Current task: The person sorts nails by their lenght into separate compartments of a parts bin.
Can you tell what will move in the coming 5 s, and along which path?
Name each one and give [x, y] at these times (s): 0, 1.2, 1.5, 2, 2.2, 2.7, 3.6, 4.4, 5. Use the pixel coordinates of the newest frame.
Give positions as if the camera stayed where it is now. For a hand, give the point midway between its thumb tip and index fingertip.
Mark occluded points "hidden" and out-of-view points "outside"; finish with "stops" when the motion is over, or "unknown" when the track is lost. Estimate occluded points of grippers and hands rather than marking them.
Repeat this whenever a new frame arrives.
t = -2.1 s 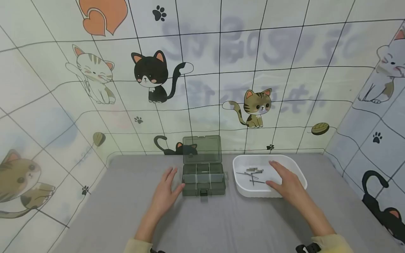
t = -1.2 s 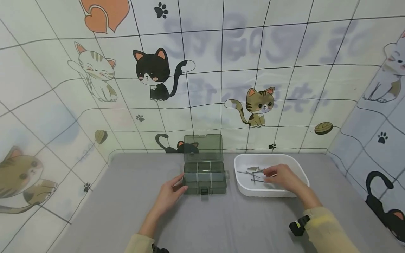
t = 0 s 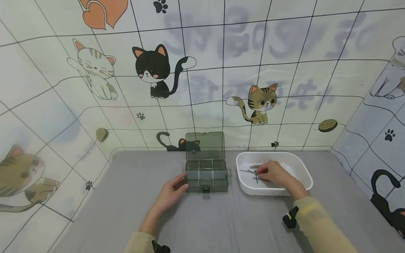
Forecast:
long silver nail: [252, 171] [250, 163] [245, 164] [234, 169] [229, 170] [222, 172] [220, 178] [217, 184] [217, 184]
right hand: [260, 176] [258, 166] [253, 167] [241, 172] [235, 173] [229, 175] [225, 176] [243, 167] [260, 172]

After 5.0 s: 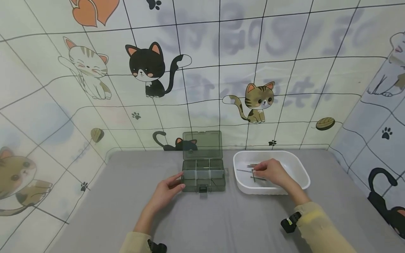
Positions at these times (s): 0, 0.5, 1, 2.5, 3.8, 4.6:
long silver nail: [253, 176] [253, 175] [253, 173] [246, 165] [221, 168] [215, 172]
right hand: [257, 171] [256, 175] [257, 177] [251, 168] [226, 171] [222, 172]

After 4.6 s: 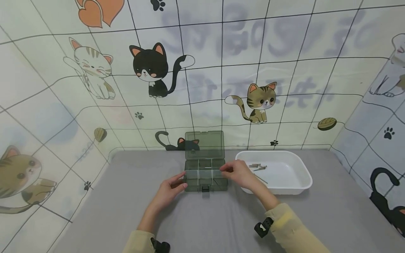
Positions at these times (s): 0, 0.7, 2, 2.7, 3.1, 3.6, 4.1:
long silver nail: [217, 171] [217, 181] stops
right hand: [224, 172] [231, 170] [263, 173] [262, 178] stops

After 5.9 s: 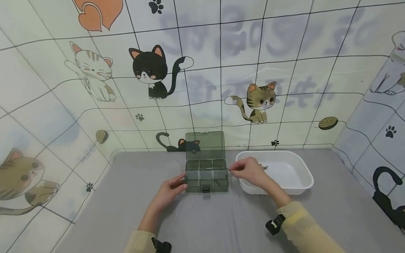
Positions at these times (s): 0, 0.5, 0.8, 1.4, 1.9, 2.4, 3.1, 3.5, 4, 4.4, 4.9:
long silver nail: [228, 170] [220, 168] [219, 171] [218, 181] stops
right hand: [234, 172] [224, 171] [223, 171] [226, 168] [238, 164] [256, 163] [253, 171] [252, 174] [254, 174] [254, 174] [253, 170]

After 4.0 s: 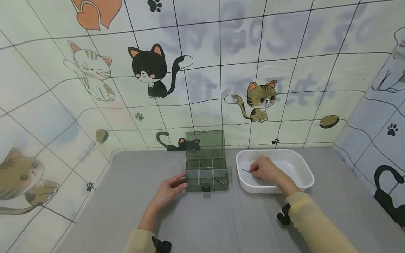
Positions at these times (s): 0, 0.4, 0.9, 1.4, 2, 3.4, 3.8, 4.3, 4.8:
long silver nail: [247, 171] [248, 170] [245, 166] [242, 165] [229, 173] [217, 181] stops
right hand: [254, 173] [254, 173] [253, 169] [250, 168] [237, 174] [234, 168] [247, 164] [266, 164] [267, 167]

